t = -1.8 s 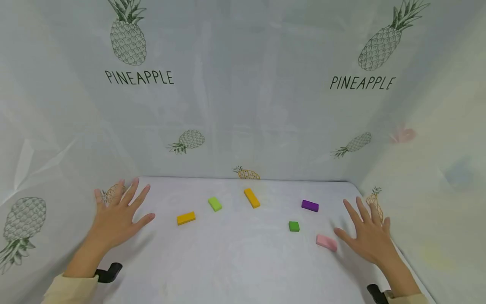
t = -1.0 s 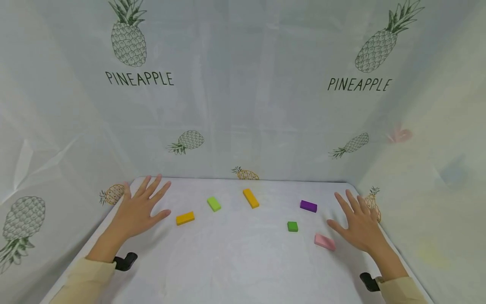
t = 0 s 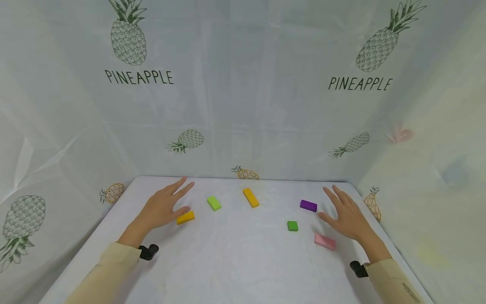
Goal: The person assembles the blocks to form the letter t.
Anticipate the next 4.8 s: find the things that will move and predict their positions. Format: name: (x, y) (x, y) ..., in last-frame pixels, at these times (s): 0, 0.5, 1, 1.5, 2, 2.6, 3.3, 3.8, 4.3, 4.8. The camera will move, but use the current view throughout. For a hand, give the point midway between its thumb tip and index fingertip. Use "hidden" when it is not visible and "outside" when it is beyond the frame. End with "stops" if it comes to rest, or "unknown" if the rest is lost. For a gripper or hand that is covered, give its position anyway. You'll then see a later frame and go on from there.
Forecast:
left hand: (189, 199) (198, 201) (206, 205) (212, 205) (213, 205) (215, 207) stops
right hand: (325, 203) (321, 202) (318, 201) (314, 201) (313, 202) (312, 202) (310, 202) (310, 204) stops

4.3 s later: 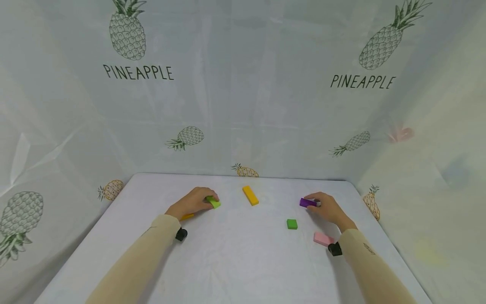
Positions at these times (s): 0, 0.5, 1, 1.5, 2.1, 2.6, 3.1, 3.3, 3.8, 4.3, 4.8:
light green block: (213, 202) (214, 202) (214, 202) (213, 202) (216, 204) (221, 209) (225, 213) (229, 216) (236, 220) stops
left hand: (215, 207) (215, 207) (215, 207) (215, 206) (217, 209) (223, 212) (228, 217) (231, 221) (239, 224) stops

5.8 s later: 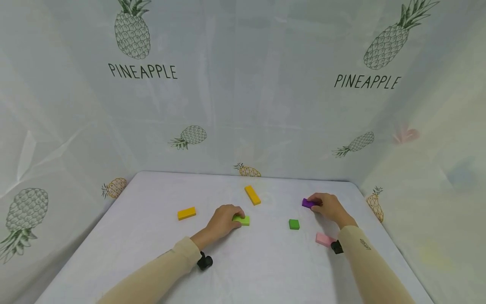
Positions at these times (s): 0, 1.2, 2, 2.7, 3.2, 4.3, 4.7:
purple block: (310, 203) (309, 203) (300, 204) (286, 209) (278, 213) (264, 220) (261, 222)
right hand: (313, 207) (312, 206) (303, 208) (288, 213) (279, 217) (265, 224) (262, 225)

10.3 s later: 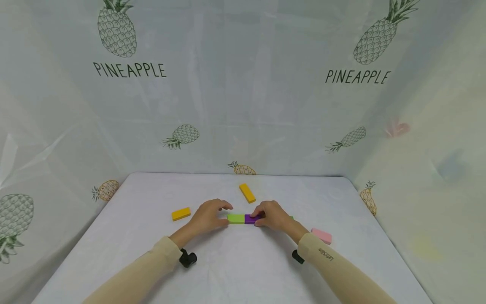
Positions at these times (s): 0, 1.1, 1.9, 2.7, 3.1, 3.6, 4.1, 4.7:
left hand: (231, 219) (188, 216) (181, 215) (185, 217) (186, 217) (185, 218) (184, 218) (188, 216)

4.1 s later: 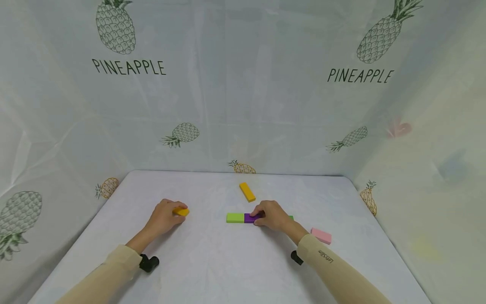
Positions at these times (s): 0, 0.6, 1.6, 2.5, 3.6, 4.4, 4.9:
yellow block: (181, 211) (185, 210) (215, 204) (235, 204) (240, 206) stops
left hand: (184, 217) (188, 215) (219, 210) (237, 209) (243, 211) stops

